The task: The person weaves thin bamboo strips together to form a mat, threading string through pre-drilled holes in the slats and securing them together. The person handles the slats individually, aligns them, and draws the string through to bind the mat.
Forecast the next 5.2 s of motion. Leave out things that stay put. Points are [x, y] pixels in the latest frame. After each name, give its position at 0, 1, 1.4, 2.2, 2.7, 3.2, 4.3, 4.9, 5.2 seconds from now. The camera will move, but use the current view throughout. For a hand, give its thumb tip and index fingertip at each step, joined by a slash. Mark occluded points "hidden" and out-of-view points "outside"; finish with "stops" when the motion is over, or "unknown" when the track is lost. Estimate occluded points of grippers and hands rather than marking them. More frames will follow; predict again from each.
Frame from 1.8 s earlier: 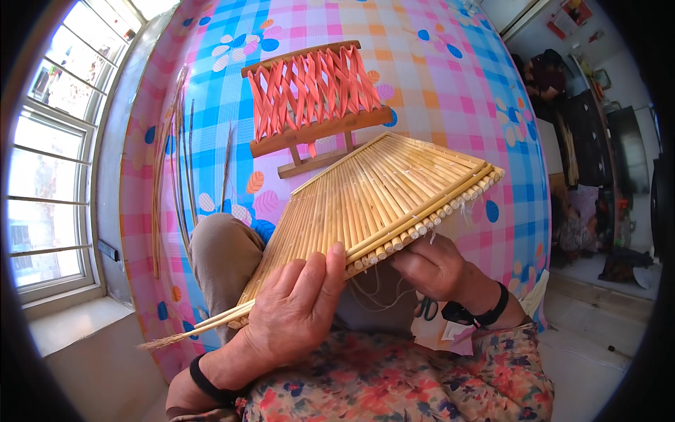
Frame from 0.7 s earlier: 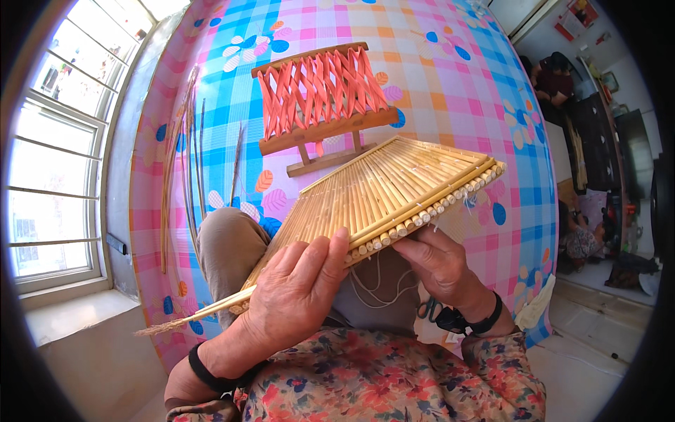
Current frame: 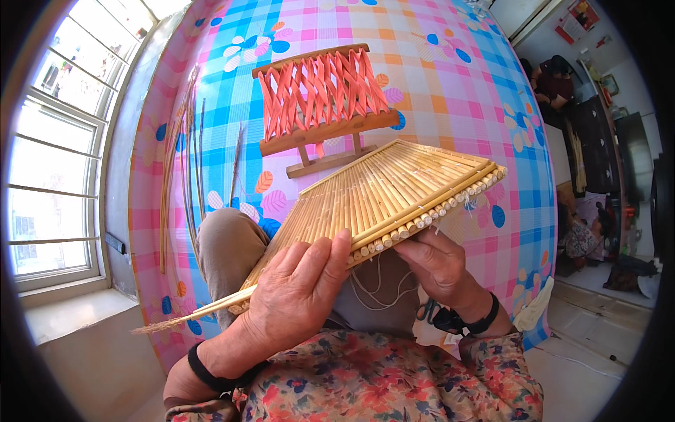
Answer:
left hand: [333, 275]/[347, 232] [332, 274]/[341, 234] [336, 278]/[338, 243] [336, 290]/[334, 254] [337, 290]/[335, 256] unknown
right hand: [398, 255]/[388, 239] [398, 254]/[391, 238] [411, 258]/[401, 247] [408, 266]/[399, 254] [403, 270]/[395, 254] [401, 270]/[389, 251] [400, 255]/[389, 234] [389, 255]/[388, 238] [393, 255]/[395, 239]

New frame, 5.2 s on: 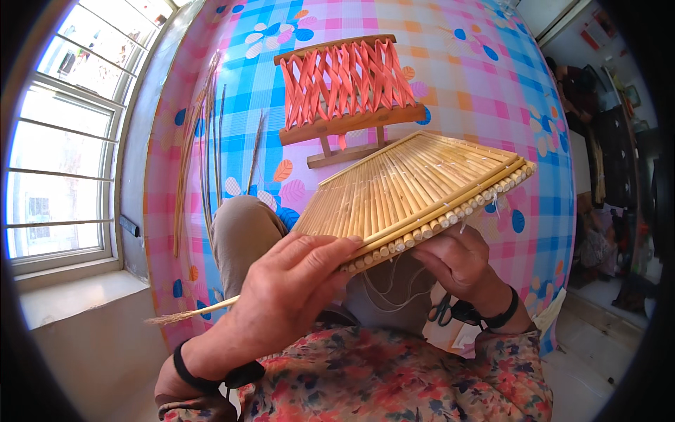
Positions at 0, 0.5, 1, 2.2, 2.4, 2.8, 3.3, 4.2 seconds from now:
left hand: [337, 280]/[352, 243] [345, 282]/[338, 251] [329, 286]/[338, 248] [333, 292]/[333, 263] [332, 289]/[332, 262] [336, 286]/[334, 267] [332, 282]/[333, 264] [333, 283]/[329, 271]
right hand: [411, 256]/[415, 240] [410, 253]/[413, 239] [434, 261]/[442, 247] unknown

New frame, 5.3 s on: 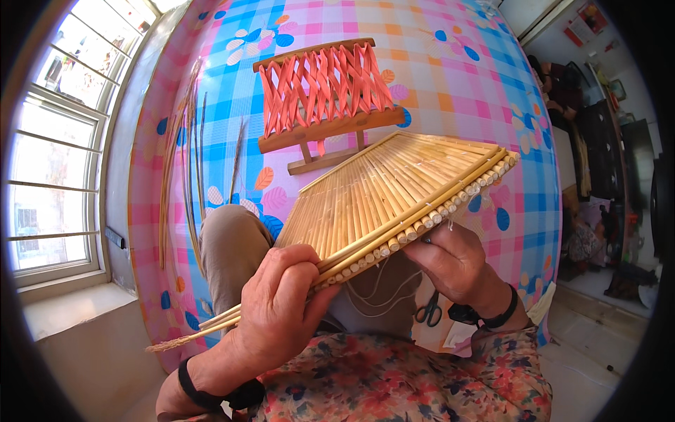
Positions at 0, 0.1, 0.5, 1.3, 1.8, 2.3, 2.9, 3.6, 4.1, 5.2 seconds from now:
left hand: [331, 290]/[315, 278] [332, 290]/[318, 277] [334, 290]/[322, 275] [335, 292]/[324, 273] [337, 291]/[326, 273] [341, 296]/[331, 276] [335, 288]/[328, 269] [337, 285]/[327, 268] [336, 287]/[329, 269] [339, 291]/[330, 274]
right hand: [409, 256]/[400, 236] [408, 258]/[400, 238] [412, 254]/[402, 238] [409, 254]/[406, 242] [412, 256]/[408, 243] [422, 259]/[416, 247] [418, 256]/[405, 241] [416, 248]/[408, 226] [406, 252]/[408, 238] [417, 253]/[411, 239]

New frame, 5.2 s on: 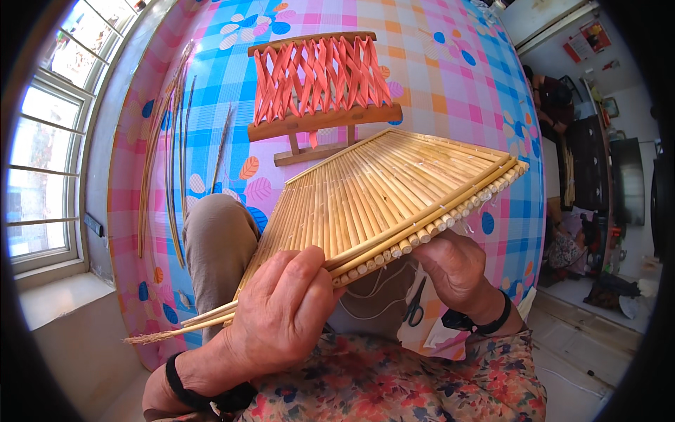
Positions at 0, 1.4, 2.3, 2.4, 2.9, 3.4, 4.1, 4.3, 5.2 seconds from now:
bamboo slat mat: [364, 193] [359, 194] [361, 192] [361, 192] [360, 195] [360, 195] [355, 194] [355, 194] [395, 227]
white string with needle: [373, 298] [373, 299] [374, 297] [373, 297] [374, 299] [374, 299] [377, 302] [381, 302] [400, 350]
left hand: [330, 291]/[324, 275] [333, 298]/[327, 276] [332, 292]/[326, 271] [330, 289]/[326, 272] [328, 292]/[327, 276] [327, 296]/[327, 280] [328, 300]/[331, 279] [329, 300]/[336, 277] [360, 330]/[370, 322]
right hand: [411, 254]/[407, 240] [426, 258]/[417, 249] [413, 255]/[406, 239] [412, 254]/[409, 239] [413, 249]/[424, 243] [412, 253]/[425, 246] [417, 267]/[425, 256] [410, 276]/[417, 264] [544, 246]/[520, 223]

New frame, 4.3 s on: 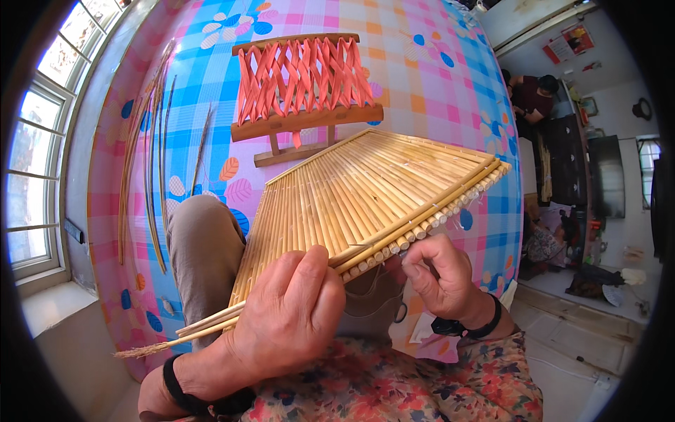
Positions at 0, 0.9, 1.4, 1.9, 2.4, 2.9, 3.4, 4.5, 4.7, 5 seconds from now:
bamboo slat mat: [342, 193] [382, 223] [456, 301] [503, 311] [307, 167] [255, 164] [246, 158] [225, 151] [219, 153] [210, 159]
white string with needle: [373, 298] [397, 343] [397, 343] [397, 343] [397, 343] [328, 327] [301, 316] [294, 285] [300, 273] [179, 392]
left hand: [320, 299]/[327, 275] [354, 326]/[365, 318] [358, 381]/[368, 379] [377, 393]/[388, 399] [259, 295]/[263, 292] [251, 286]/[257, 276] [258, 284]/[266, 275] [261, 265]/[258, 260] [259, 266]/[256, 261] [251, 271]/[249, 266]
right hand: [398, 271]/[405, 259] [525, 237]/[500, 216] [545, 355]/[542, 317] [531, 404]/[545, 368] [460, 271]/[451, 212] [343, 284]/[347, 271] [302, 284]/[303, 282] [311, 265]/[299, 243] [317, 263]/[320, 247] [186, 373]/[215, 313]

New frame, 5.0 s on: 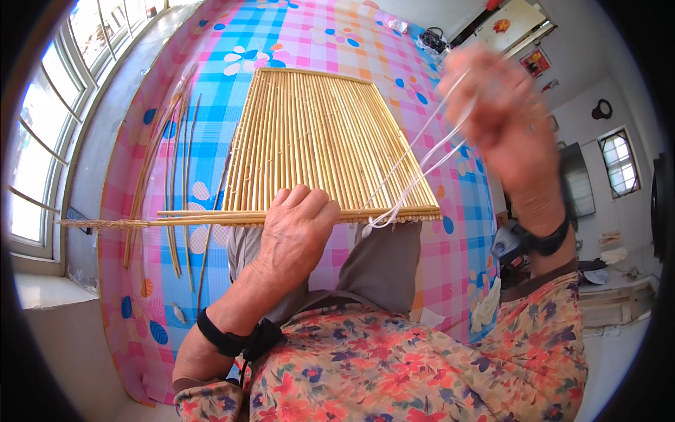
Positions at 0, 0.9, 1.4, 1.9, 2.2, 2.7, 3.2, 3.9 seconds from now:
bamboo slat mat: [313, 134] [324, 129] [325, 129] [324, 130] [330, 127] [337, 132] [340, 131] [345, 131]
white string with needle: [413, 177] [369, 171] [365, 182] [362, 207] [360, 195] [425, 226] [418, 315] [371, 273]
left hand: [329, 225]/[330, 219] [335, 221]/[335, 216] [339, 220]/[340, 216] [340, 224]/[344, 220] [348, 222]/[354, 215] [338, 216]/[347, 198] [337, 227]/[347, 219] [334, 215]/[339, 208]
right hand: [471, 101]/[458, 110] [378, 206]/[370, 195] [369, 190]/[366, 203] [371, 184]/[367, 214] [369, 159]/[366, 204] [471, 244]/[482, 258] [464, 258]/[455, 235] [375, 238]/[374, 224]

